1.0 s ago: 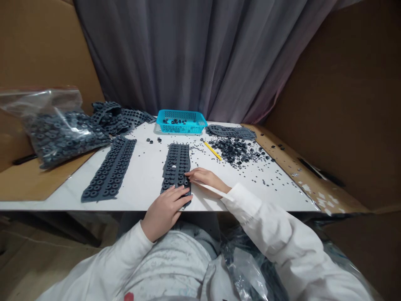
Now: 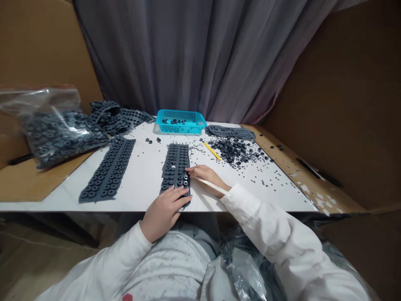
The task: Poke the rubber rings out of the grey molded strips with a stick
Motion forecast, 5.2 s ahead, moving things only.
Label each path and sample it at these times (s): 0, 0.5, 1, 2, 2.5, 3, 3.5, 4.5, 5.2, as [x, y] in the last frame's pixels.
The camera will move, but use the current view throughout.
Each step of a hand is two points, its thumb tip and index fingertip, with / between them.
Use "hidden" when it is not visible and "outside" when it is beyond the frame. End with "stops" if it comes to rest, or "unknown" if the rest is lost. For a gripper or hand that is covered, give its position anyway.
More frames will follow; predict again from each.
thin white stick: [212, 186] [211, 181] [209, 179] [213, 168] [213, 168] [212, 169] [212, 170] [212, 176] [211, 178]
left hand: [175, 207]/[192, 198] [175, 207]/[192, 199] [175, 208]/[192, 199] [182, 215]/[192, 193] [183, 175]/[183, 173] [185, 173]/[184, 174] [185, 175]/[184, 174] [185, 173]/[184, 174] [184, 174]/[185, 162]
right hand: [190, 176]/[189, 180] [189, 177]/[188, 177] [185, 178]/[185, 179] [191, 168]/[194, 169] [189, 174]/[193, 175] [190, 174]/[194, 174] [190, 174]/[194, 175] [190, 175]/[190, 177] [190, 174]/[190, 176]

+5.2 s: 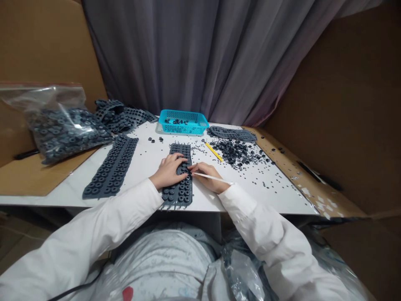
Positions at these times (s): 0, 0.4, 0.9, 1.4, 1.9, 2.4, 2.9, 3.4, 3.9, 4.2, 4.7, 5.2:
thin white stick: [213, 178] [208, 185] [211, 172] [210, 178] [207, 174] [215, 164] [216, 163] [216, 164] [216, 166] stops
left hand: [186, 174]/[187, 161] [185, 174]/[187, 160] [186, 174]/[183, 156] [186, 174]/[184, 158] [187, 174]/[184, 158] [185, 171]/[187, 167] stops
right hand: [192, 174]/[192, 175] [189, 172]/[188, 174] [190, 168]/[190, 169] [187, 172]/[186, 174] [192, 165]/[190, 167] [194, 164]/[196, 165] [193, 168]/[195, 170] [194, 168]/[196, 169] [194, 169]/[196, 170] stops

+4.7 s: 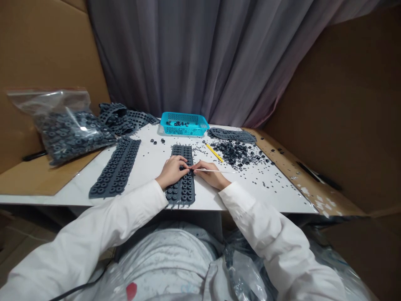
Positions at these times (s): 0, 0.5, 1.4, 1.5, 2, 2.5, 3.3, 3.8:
thin white stick: [216, 171] [217, 169] [212, 177] [212, 177] [225, 159] [222, 161] [215, 170] [209, 180]
left hand: [188, 169]/[189, 170] [188, 169]/[189, 170] [188, 169]/[188, 170] [187, 169]/[188, 170] [188, 170]/[189, 169] [188, 171]/[189, 169] [186, 169]/[189, 161] [187, 171]/[189, 160]
right hand: [194, 171]/[194, 172] [194, 171]/[195, 172] [192, 171]/[191, 174] [192, 170]/[191, 173] [206, 156]/[206, 158] [199, 161]/[202, 159] [194, 168]/[195, 170] [191, 168]/[192, 171]

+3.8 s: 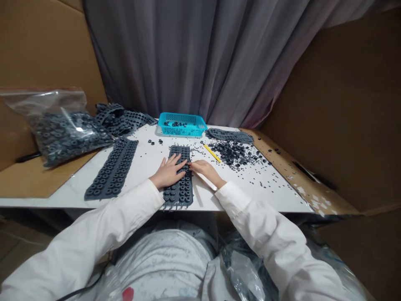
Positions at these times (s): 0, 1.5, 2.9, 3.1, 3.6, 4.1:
thin white stick: [206, 181] [214, 162] [211, 161] [204, 163] stops
left hand: [185, 172]/[187, 161] [179, 167]/[181, 168] [175, 138]/[174, 138] [178, 159]/[177, 158] [177, 185]/[190, 173] [176, 189]/[191, 174]
right hand: [189, 169]/[190, 172] [193, 162]/[195, 163] [191, 160]/[189, 159] [186, 161]/[185, 160] [187, 166]/[184, 162] [187, 161]/[184, 163]

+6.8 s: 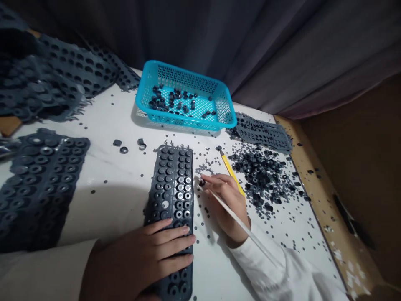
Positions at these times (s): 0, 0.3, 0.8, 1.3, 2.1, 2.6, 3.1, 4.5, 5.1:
thin white stick: [243, 226] [235, 224] [235, 218] [230, 220] [227, 211] [231, 194] [219, 197] [223, 181] [227, 173]
right hand: [206, 192]/[202, 194] [194, 201]/[195, 201] [201, 186]/[198, 188] [195, 189]/[194, 192] [193, 182]/[191, 184] [197, 173]/[195, 175] [197, 165]/[194, 165] [193, 162]/[192, 163] [196, 159]/[194, 162]

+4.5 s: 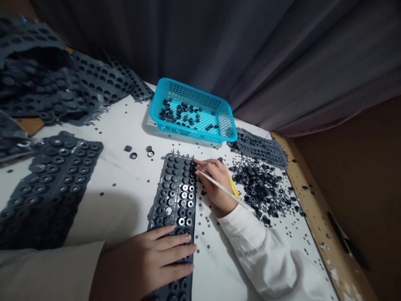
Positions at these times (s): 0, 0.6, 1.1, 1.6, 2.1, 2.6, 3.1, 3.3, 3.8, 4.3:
thin white stick: [226, 191] [230, 183] [224, 181] [224, 182] [218, 176] [227, 185] [229, 184] [229, 188] [217, 204] [231, 202]
right hand: [197, 171]/[196, 172] [200, 168]/[199, 171] [204, 161]/[201, 162] [193, 168]/[192, 169] [199, 159]/[196, 161] [194, 173]/[192, 176] [200, 165]/[197, 166] [195, 177]/[194, 178] [194, 176]/[191, 178] [195, 187]/[194, 188]

